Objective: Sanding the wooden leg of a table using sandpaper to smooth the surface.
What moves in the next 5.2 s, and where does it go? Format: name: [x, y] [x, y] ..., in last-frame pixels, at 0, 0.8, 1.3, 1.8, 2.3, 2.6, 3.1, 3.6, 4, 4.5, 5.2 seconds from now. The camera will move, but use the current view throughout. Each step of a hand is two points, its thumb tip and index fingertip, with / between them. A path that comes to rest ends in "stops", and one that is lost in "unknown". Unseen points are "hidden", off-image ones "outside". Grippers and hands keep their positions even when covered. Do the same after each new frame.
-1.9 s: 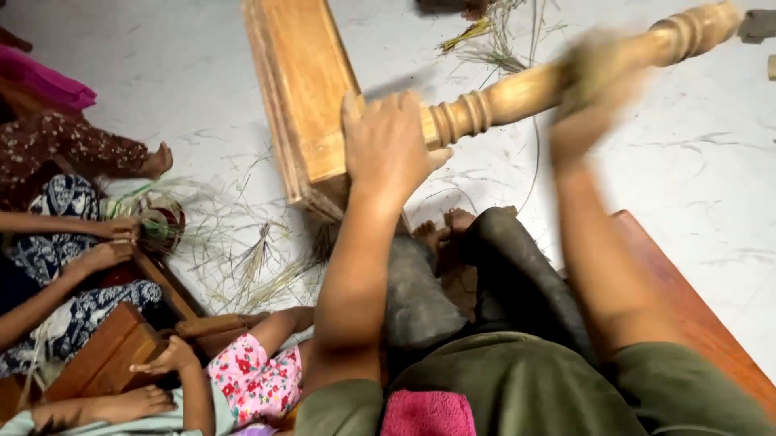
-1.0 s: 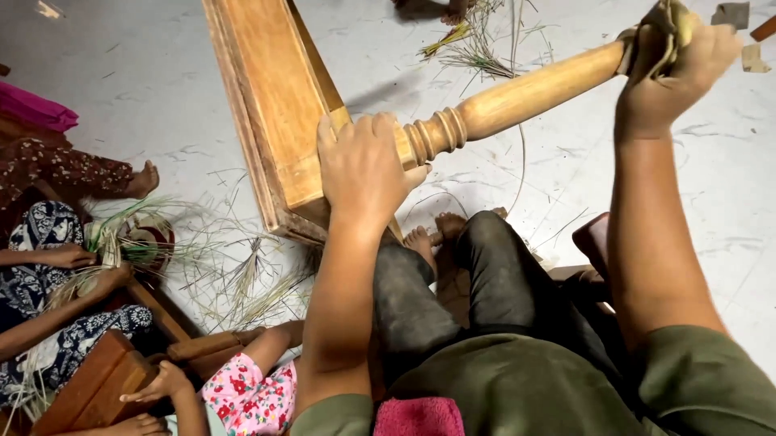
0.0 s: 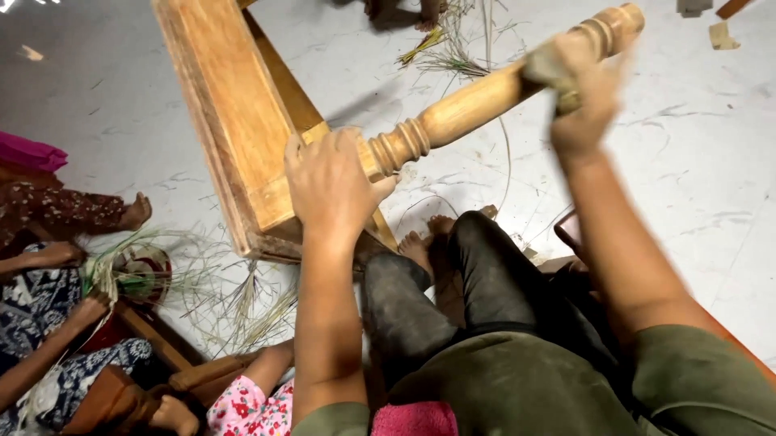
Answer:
folded sandpaper: [552, 73] [560, 71] [524, 130] [515, 117] [526, 84] [537, 87] [579, 63] [566, 72] [588, 43] [589, 41] [540, 81]
wooden table with turned legs: [297, 191] [299, 187] [309, 185] [309, 185] [309, 185] [309, 185] [331, 178] [324, 178] [325, 185] [310, 182] [308, 184]
left hand: [401, 177]/[352, 143] [414, 168]/[368, 124] [543, 183]/[509, 102] [474, 149]/[479, 136] [513, 125]/[540, 71] [551, 122]/[537, 53] [613, 76]/[593, 80] [588, 80]/[577, 75] [560, 56]/[574, 43] [563, 45]/[572, 36] [541, 110]/[534, 97]
right hand: [557, 86]/[545, 67] [571, 67]/[562, 47] [542, 154]/[519, 130] [531, 146]/[533, 93] [624, 89]/[633, 76] [622, 81]/[616, 77] outside outside outside [552, 132]/[531, 133] [501, 194]/[493, 196]

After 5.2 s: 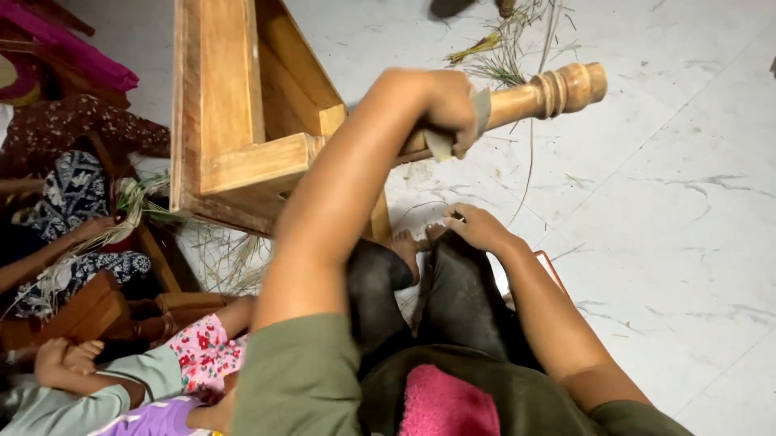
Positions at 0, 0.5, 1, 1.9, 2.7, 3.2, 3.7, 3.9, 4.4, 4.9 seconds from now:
folded sandpaper: [463, 124] [486, 117] [535, 98] [548, 97] [545, 99] [452, 132] [401, 141] [416, 127] [372, 131] [379, 132]
left hand: [456, 151]/[460, 137] [475, 133]/[481, 128] [514, 122]/[521, 106] [525, 108]/[533, 93] [506, 108]/[512, 92] [454, 152]/[455, 145] [409, 167]/[403, 154] [384, 124]/[401, 114] [343, 140]/[366, 115] [349, 148]/[364, 134]
right hand: [446, 220]/[444, 219] [441, 226]/[440, 222] [438, 223]/[437, 218] [431, 233]/[428, 223] [434, 235]/[436, 237] [435, 234]/[434, 233] [457, 143]/[471, 117] [464, 143]/[472, 121] [462, 123]/[470, 114] [467, 128]/[477, 113]

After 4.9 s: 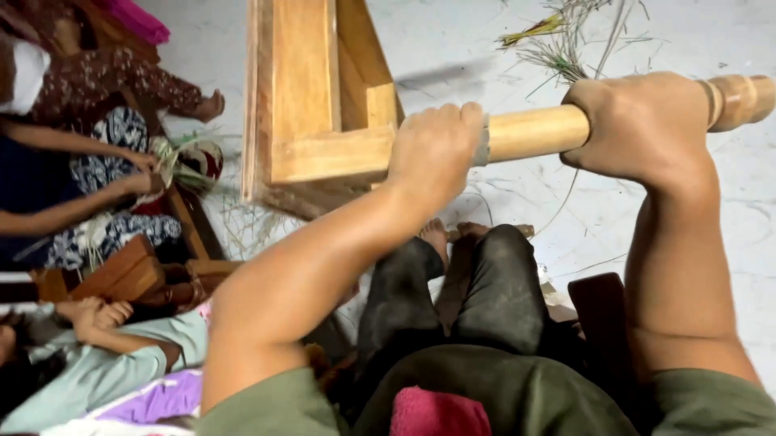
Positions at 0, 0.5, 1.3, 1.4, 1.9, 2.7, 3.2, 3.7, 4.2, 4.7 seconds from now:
folded sandpaper: [478, 139] [481, 142] [434, 153] [430, 150] [415, 157] [409, 158] [412, 151] [417, 151] [444, 148] [585, 135]
left hand: [439, 153]/[460, 140] [434, 152]/[461, 138] [380, 197]/[383, 108] [384, 189]/[379, 137] [404, 188]/[376, 128] [401, 186]/[375, 134] [405, 186]/[374, 128] stops
right hand: [579, 144]/[595, 129] [578, 141]/[595, 128] [431, 186]/[430, 123] [435, 178]/[444, 134] [432, 162]/[428, 145] [423, 173]/[422, 156] [431, 176]/[422, 162] [429, 182]/[423, 151] [456, 172]/[453, 151] [577, 114]/[590, 132]

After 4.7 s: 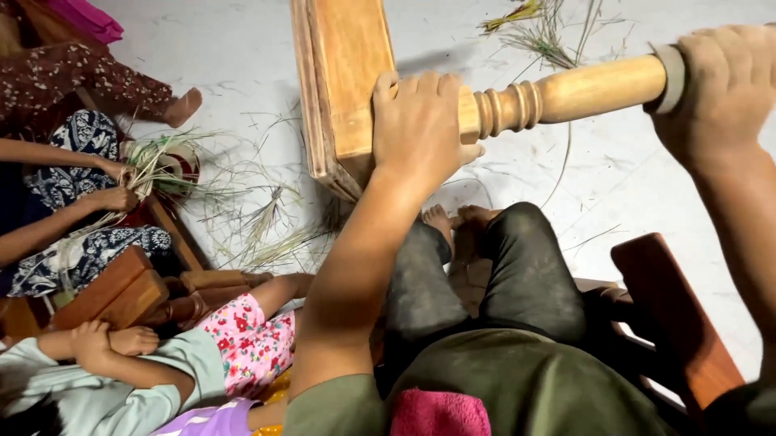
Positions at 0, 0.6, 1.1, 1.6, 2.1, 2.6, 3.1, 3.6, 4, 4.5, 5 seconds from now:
folded sandpaper: [669, 79] [567, 100] [533, 101] [626, 156] [514, 223] [528, 223] [526, 227] [536, 219] [535, 203] [522, 200] [557, 196]
wooden table with turned legs: [382, 127] [380, 123] [383, 128] [399, 126] stops
left hand: [483, 151]/[450, 85] [484, 146]/[448, 88] [488, 146]/[454, 92] [563, 192]/[535, 113] [483, 213]/[479, 194] [483, 225]/[480, 202] [525, 241]/[502, 195] [531, 227]/[505, 202] [519, 216]/[502, 207] [506, 222]/[476, 228] [533, 219]/[500, 222]
right hand: [658, 59]/[678, 74] [549, 142]/[538, 114] [550, 141]/[546, 105] [590, 199]/[639, 116] [506, 274]/[541, 187] [551, 197]/[534, 202] [504, 228]/[515, 213] [525, 225]/[542, 208] [529, 202]/[539, 191] [510, 218]/[528, 198] [540, 213]/[544, 199]

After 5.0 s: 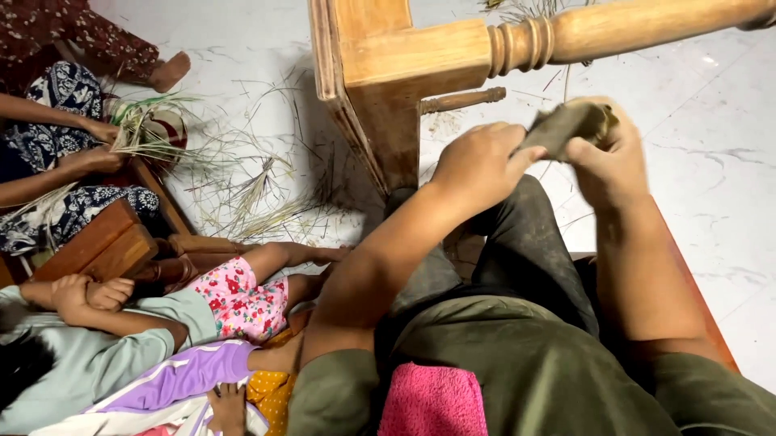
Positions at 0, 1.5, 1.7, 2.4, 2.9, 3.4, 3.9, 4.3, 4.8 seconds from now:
folded sandpaper: [567, 128] [548, 109] [623, 25] [508, 11] [490, 25] [556, 108] outside [547, 39] [551, 12]
wooden table with turned legs: [410, 58] [405, 50] [405, 49] [402, 49] [398, 48] [402, 49] [395, 49] stops
left hand: [542, 152]/[508, 160] [501, 80]/[459, 20] [505, 69]/[469, 16] [473, 66]/[454, 21] [495, 72]/[455, 7] [505, 81]/[465, 18] [508, 54]/[506, 31] [498, 44]/[507, 38] [488, 41]/[511, 36]
right hand: [550, 144]/[554, 132] [546, 97]/[551, 87] [613, 27]/[658, 9] [509, 26]/[520, 10] [500, 29]/outside [533, 110]/[548, 78] [555, 11]/outside [543, 30]/outside [551, 1]/outside

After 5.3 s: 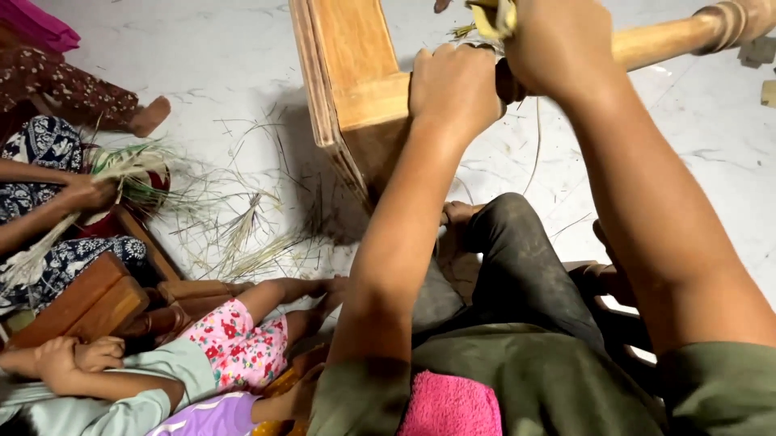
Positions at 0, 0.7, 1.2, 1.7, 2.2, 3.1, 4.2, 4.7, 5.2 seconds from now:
folded sandpaper: [495, 18] [551, 9] [505, 90] [586, 80] outside outside outside [441, 65] [290, 1]
wooden table with turned legs: [386, 99] [386, 95] [385, 99] [401, 91] [404, 97] [391, 101] [398, 104] [386, 97] [357, 95]
left hand: [474, 88]/[481, 81] [530, 97]/[484, 70] [501, 97]/[489, 73] [538, 100]/[497, 74] [656, 75]/[648, 31] [662, 37]/[681, 22] [581, 85]/[598, 40] [322, 96]/[307, 60] [306, 102]/[287, 61]
right hand: [522, 40]/[506, 24] [533, 30]/[554, 4] [554, 61]/[558, 56] [613, 52]/[607, 44] outside outside outside [463, 73]/[439, 34] [313, 14]/[305, 6]

